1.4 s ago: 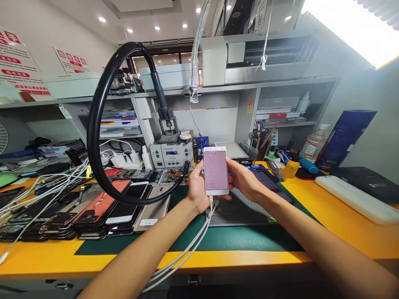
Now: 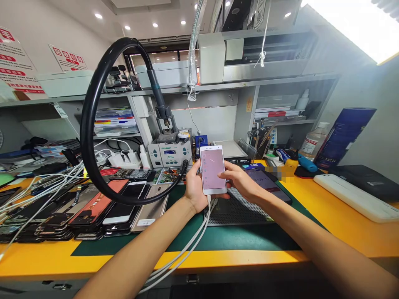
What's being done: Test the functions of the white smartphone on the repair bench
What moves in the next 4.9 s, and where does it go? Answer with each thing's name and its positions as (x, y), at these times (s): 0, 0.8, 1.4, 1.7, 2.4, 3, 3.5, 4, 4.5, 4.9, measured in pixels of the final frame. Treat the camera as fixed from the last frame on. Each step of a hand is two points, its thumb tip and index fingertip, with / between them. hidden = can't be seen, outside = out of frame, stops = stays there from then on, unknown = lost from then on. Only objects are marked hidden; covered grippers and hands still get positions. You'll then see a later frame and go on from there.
left hand: (202, 160)/(224, 164) (201, 160)/(224, 163) (201, 160)/(223, 164) (201, 160)/(223, 164) (202, 160)/(223, 165) (201, 160)/(222, 165) (202, 160)/(223, 163) (209, 162)/(230, 170) stops
right hand: (219, 176)/(211, 168) (218, 190)/(209, 168) (216, 178)/(209, 166) (217, 178)/(209, 166) (218, 181)/(209, 167) (218, 180)/(209, 166) (218, 179)/(210, 167) (222, 157)/(212, 168) stops

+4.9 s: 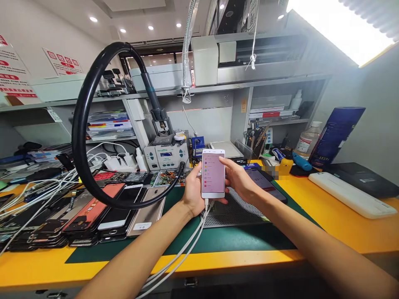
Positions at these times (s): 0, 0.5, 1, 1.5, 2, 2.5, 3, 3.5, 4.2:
left hand: (203, 163)/(226, 170) (202, 163)/(224, 167) (202, 162)/(225, 170) (198, 162)/(222, 166) (196, 163)/(218, 163) stops
right hand: (219, 158)/(208, 166) (213, 166)/(209, 172) (217, 161)/(210, 166) (215, 166)/(210, 170) (214, 186)/(205, 171) (214, 184)/(205, 170) (217, 186)/(205, 169) stops

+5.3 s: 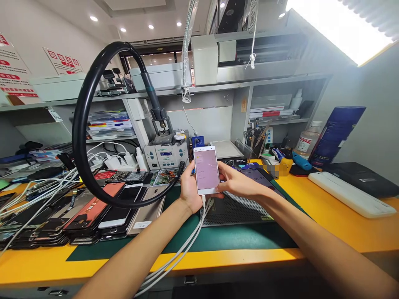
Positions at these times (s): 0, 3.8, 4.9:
white smartphone: (207, 170) (216, 180) (216, 180)
white charging cable: (187, 248) (188, 258) (199, 250)
left hand: (197, 161)/(219, 162) (209, 171)/(227, 176) (209, 170)/(228, 177)

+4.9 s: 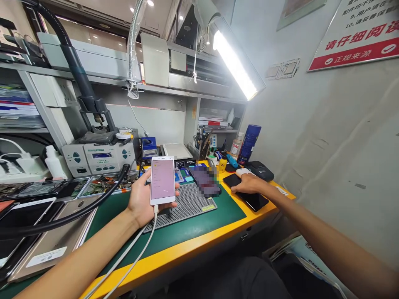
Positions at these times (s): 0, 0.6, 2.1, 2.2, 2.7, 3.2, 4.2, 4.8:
white charging cable: (138, 258) (138, 259) (144, 250) (144, 250) (144, 250) (142, 250) stops
dark blue smartphone: (204, 180) (204, 180) (204, 180) (204, 180) (204, 180) (201, 179) (192, 181) (195, 183)
right hand: (232, 191)/(238, 182) (233, 190)/(243, 185) (237, 188)/(241, 185) (236, 187)/(240, 184) (229, 182)/(232, 178) (200, 190)/(203, 176) (190, 190)/(196, 182) (211, 174)/(206, 171)

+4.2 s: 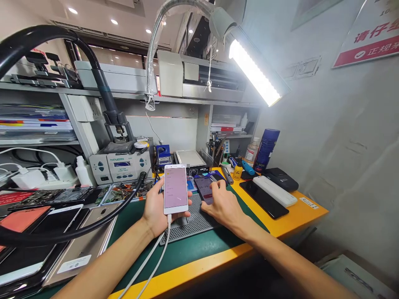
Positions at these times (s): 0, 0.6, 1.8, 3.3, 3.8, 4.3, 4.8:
small gray remote-like device: (227, 175) (226, 174) (217, 177) (225, 170) (223, 172) (218, 175) (220, 175)
right hand: (205, 200)/(211, 192) (226, 183)/(221, 179) (221, 180)/(222, 181) (230, 173)/(228, 173) (227, 177)/(225, 175) (219, 178)/(220, 177) (220, 177)/(221, 175)

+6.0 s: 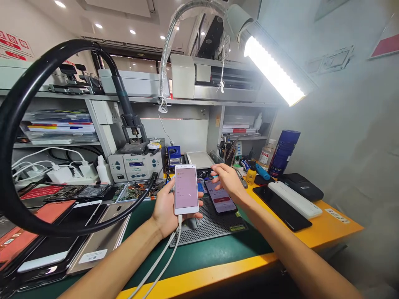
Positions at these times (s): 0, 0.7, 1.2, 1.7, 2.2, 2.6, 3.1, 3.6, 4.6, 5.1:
white charging cable: (168, 262) (171, 252) (167, 255) (164, 259) (164, 265) (164, 266) (165, 264) (166, 263) (165, 265) (164, 266)
right hand: (214, 168)/(211, 171) (195, 189)/(184, 178) (192, 208)/(182, 181) (188, 211)/(182, 182) (189, 212)/(183, 185) (189, 212)/(183, 187) (184, 208)/(184, 185) (190, 212)/(184, 188) (191, 209)/(182, 186) (190, 213)/(181, 185)

